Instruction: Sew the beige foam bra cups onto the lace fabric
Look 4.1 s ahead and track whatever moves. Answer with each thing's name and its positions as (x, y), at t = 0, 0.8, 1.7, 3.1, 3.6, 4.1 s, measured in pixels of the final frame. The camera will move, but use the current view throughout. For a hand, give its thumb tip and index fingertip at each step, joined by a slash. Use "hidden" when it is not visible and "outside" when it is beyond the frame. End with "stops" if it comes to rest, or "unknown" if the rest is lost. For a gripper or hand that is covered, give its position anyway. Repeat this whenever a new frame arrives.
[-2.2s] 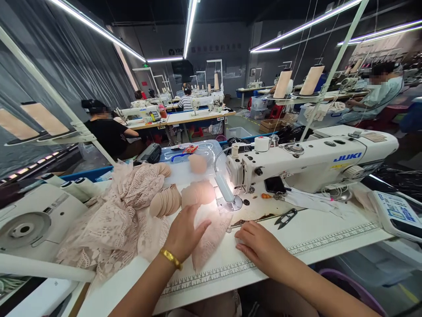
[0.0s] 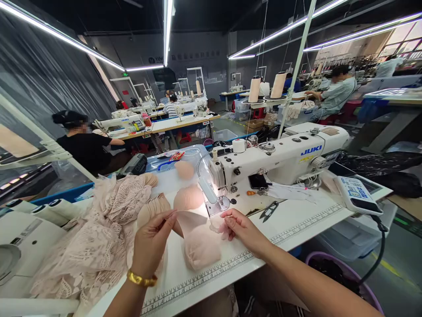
pale pink lace piece: (203, 244) (206, 274) (195, 214) (196, 205) (196, 200) (197, 198)
beige foam bra cup: (190, 221) (196, 264) (220, 218) stops
right hand: (225, 215)/(221, 219) (217, 250)/(202, 258) (231, 211)/(224, 215) (234, 210)/(225, 212) (233, 209)/(227, 212) (235, 210)/(230, 213)

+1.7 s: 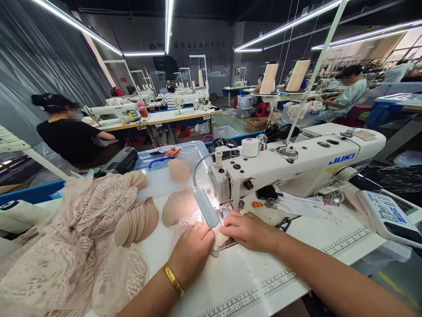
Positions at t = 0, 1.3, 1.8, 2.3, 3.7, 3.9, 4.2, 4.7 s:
pale pink lace piece: (188, 231) (189, 219) (190, 212) (191, 209) (182, 277) (177, 276) (176, 289) (183, 283)
beige foam bra cup: (220, 238) (222, 234) (222, 236) (222, 236) (211, 310) (210, 303) (207, 302) (213, 290)
left hand: (208, 236)/(209, 246) (218, 229)/(223, 226) (217, 226)/(223, 223) (215, 223)/(219, 224) (196, 294)/(201, 276) (186, 296)/(195, 270) (182, 270)/(191, 264) (196, 277)/(198, 259)
right hand: (233, 229)/(224, 234) (236, 227)/(225, 228) (236, 226)/(228, 228) (238, 226)/(232, 230) (221, 294)/(209, 258) (237, 264)/(217, 243) (218, 312)/(224, 244) (226, 295)/(228, 239)

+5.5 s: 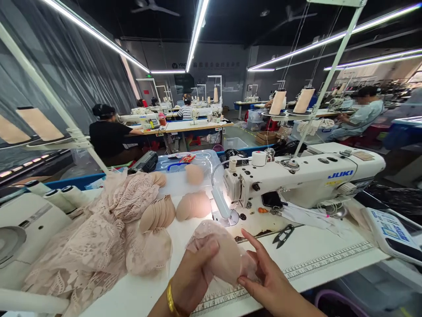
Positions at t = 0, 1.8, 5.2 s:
pale pink lace piece: (206, 236) (257, 262) (244, 226)
beige foam bra cup: (224, 254) (238, 236) (227, 232)
left hand: (218, 247)/(223, 244) (230, 251)/(244, 252) (224, 234)/(232, 229)
right hand: (242, 273)/(242, 230) (246, 220)/(236, 220) (254, 218)/(248, 226)

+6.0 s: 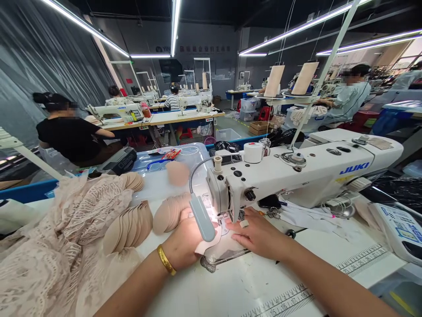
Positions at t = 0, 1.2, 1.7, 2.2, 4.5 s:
pale pink lace piece: (228, 241) (229, 243) (227, 243) (204, 221) (189, 217)
beige foam bra cup: (210, 241) (210, 243) (210, 244) (216, 247) (191, 217)
pale pink lace piece: (119, 273) (119, 273) (119, 273) (119, 273) outside
right hand: (234, 233)/(231, 237) (237, 225)/(239, 229) (238, 225)/(236, 227) (237, 241)/(230, 244) unknown

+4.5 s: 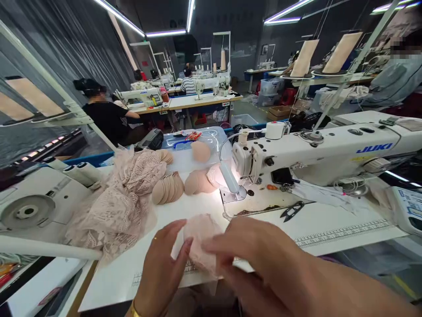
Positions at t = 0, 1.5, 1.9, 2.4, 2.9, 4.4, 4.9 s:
pale pink lace piece: (204, 242) (200, 252) (200, 252) (201, 260) (213, 271) (197, 205) (198, 198)
beige foam bra cup: hidden hidden (159, 195) (192, 232) (193, 249) (229, 207) (234, 208)
left hand: (188, 243)/(187, 223) (159, 199)/(155, 188) (155, 192)/(158, 191) (182, 222)/(181, 225) (205, 239)/(208, 225) (225, 211)/(225, 216) (230, 204)/(226, 210)
right hand: (230, 273)/(203, 253) (212, 225)/(212, 227) (212, 223)/(211, 222) (209, 216)/(212, 220) (213, 229)/(215, 233) (242, 207)/(235, 211) (246, 204)/(241, 209)

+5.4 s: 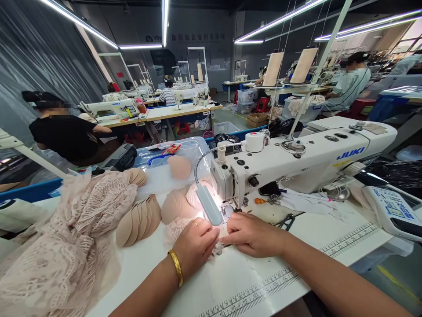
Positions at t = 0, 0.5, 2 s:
pale pink lace piece: (177, 232) (177, 231) (180, 221)
left hand: (215, 235)/(219, 238) (215, 234)/(220, 235) (217, 219)/(219, 219)
right hand: (236, 239)/(224, 245) (238, 233)/(231, 239) (239, 222)/(237, 229)

